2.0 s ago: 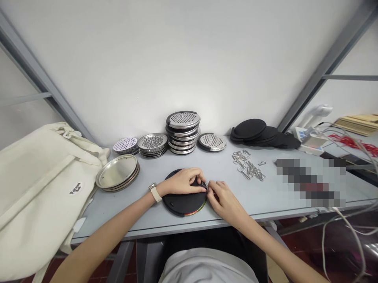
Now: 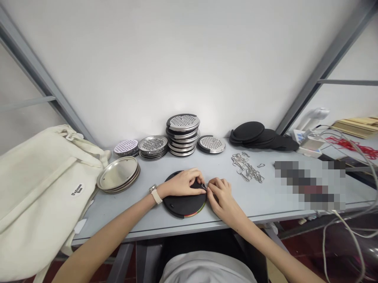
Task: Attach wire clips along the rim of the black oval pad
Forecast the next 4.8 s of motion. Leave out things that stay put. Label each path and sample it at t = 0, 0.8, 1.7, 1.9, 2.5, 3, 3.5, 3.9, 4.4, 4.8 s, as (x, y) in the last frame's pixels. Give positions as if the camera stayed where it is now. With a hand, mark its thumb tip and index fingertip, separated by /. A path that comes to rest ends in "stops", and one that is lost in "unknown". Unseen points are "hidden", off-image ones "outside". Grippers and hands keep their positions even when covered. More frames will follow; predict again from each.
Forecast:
right hand: (209, 189)/(206, 194) (209, 189)/(209, 198) (210, 187)/(213, 198) (209, 187)/(211, 198) stops

